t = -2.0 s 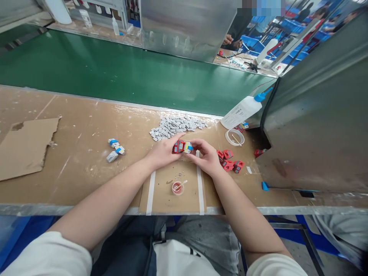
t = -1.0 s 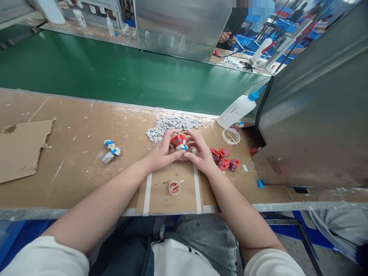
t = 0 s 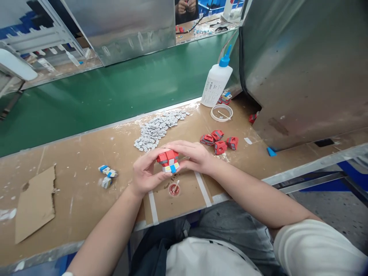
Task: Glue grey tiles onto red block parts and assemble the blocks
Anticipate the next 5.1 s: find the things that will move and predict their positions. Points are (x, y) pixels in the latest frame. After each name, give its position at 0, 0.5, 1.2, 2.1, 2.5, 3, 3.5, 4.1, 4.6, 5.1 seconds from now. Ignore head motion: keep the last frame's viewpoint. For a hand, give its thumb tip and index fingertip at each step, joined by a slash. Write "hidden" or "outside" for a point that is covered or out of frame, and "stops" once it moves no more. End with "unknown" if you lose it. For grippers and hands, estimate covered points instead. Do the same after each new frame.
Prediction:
red block assembly with cream and blue part: (169, 161) (168, 164) (174, 167) (175, 168) (175, 163) (164, 144) (166, 143) (166, 147) stops
left hand: (173, 175)/(169, 151) (171, 179)/(167, 153) (176, 183)/(173, 156) (178, 186)/(174, 159) (179, 184)/(175, 157) (164, 147)/(165, 138) (166, 150)/(167, 139) (167, 155)/(166, 142) stops
right hand: (175, 171)/(163, 147) (174, 172)/(162, 151) (172, 188)/(158, 150) (175, 191)/(159, 155) (175, 191)/(160, 153) (165, 153)/(155, 140) (168, 156)/(156, 139) (167, 164)/(154, 140) stops

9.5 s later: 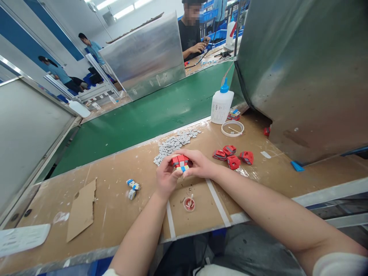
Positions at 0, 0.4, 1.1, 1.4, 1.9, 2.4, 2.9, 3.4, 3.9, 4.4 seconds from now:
red block assembly with cream and blue part: (181, 163) (182, 165) (172, 172) (171, 169) (162, 168) (152, 158) (174, 114) stops
red block part with blue windows: (220, 155) (220, 155) (220, 155) (220, 155) (220, 155) (220, 155) (220, 155) (222, 156) (189, 159) (188, 159)
left hand: (181, 172)/(179, 158) (183, 176)/(180, 158) (179, 182)/(171, 155) (175, 171)/(171, 148) (158, 152)/(176, 148) (160, 149)/(175, 153) (183, 156)/(179, 168) (192, 160)/(192, 166) (195, 164)/(192, 156) (196, 164)/(192, 156)
right hand: (183, 180)/(170, 157) (182, 183)/(170, 157) (180, 177)/(168, 163) (181, 171)/(170, 161) (185, 163)/(181, 161) (180, 153)/(177, 149) (178, 115)/(183, 108) (222, 161)/(227, 155) (190, 162)/(199, 165) (188, 200)/(203, 200)

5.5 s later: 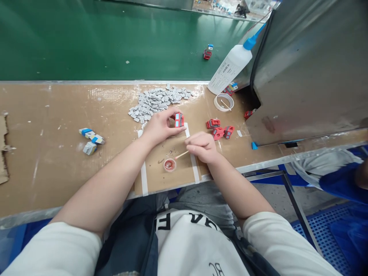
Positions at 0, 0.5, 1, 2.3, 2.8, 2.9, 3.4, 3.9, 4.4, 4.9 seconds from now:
red block part with blue windows: (178, 120) (179, 124) (179, 124) (174, 118) (174, 117) (174, 115) (167, 110) (168, 111) (170, 115) (170, 116)
thin glue applicator stick: (182, 155) (192, 124) (189, 124) (174, 162) stops
small grey tile: hidden hidden hidden hidden hidden (188, 96) (183, 106) (184, 104) (177, 111) (177, 113)
left hand: (185, 129)/(182, 118) (186, 134)/(183, 122) (186, 134)/(182, 124) (181, 126)/(179, 114) (181, 125)/(178, 113) (181, 124)/(177, 111) (178, 113)/(171, 106) (179, 118)/(172, 106) (178, 122)/(174, 108) (178, 121)/(174, 110)
right hand: (184, 147)/(201, 152) (199, 118)/(207, 134) (194, 118)/(205, 133) (182, 115)/(187, 122) (186, 99)/(188, 100) (188, 98)/(189, 100) (183, 103)/(181, 104) (186, 104)/(181, 103) (180, 111)/(177, 112) (178, 112)/(176, 114)

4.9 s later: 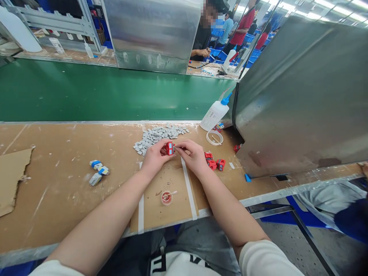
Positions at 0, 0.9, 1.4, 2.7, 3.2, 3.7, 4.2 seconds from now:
left hand: (176, 154)/(173, 145) (172, 149)/(173, 139) (170, 151)/(175, 145) (170, 154)/(174, 143) (171, 147)/(172, 141) (171, 148)/(174, 141) (170, 154)/(176, 148)
right hand: (176, 148)/(174, 149) (174, 150)/(173, 152) (172, 151)/(173, 156) (173, 153)/(176, 157) (173, 148)/(174, 155) (174, 149)/(175, 155) (172, 155)/(172, 159)

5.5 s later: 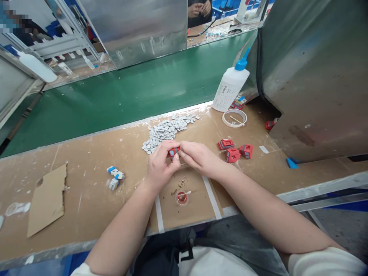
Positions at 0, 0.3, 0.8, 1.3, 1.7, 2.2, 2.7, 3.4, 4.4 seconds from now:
red block part with blue windows: (174, 152) (175, 151) (174, 154) (177, 147) (175, 148) (174, 148) (176, 148) (168, 146) (174, 144)
thin glue applicator stick: (186, 194) (186, 194) (186, 194) (186, 194) (186, 194) (186, 194) (186, 194) (185, 194) (182, 146)
small grey tile: hidden hidden hidden (181, 147) (178, 149) (177, 149) (177, 148) (167, 147) (172, 146)
left hand: (175, 154)/(179, 146) (176, 154)/(181, 146) (176, 155)/(179, 147) (177, 154)/(181, 139) (177, 154)/(180, 143) (176, 154)/(180, 143) (181, 155)/(178, 137) (176, 151)/(173, 137) (182, 152)/(177, 135)
right hand: (179, 153)/(185, 160) (179, 154)/(182, 159) (178, 156)/(183, 161) (182, 149)/(182, 154) (180, 153)/(185, 155) (179, 154)/(185, 156) (182, 150)/(184, 153) (184, 195)/(201, 185) (178, 156)/(185, 159)

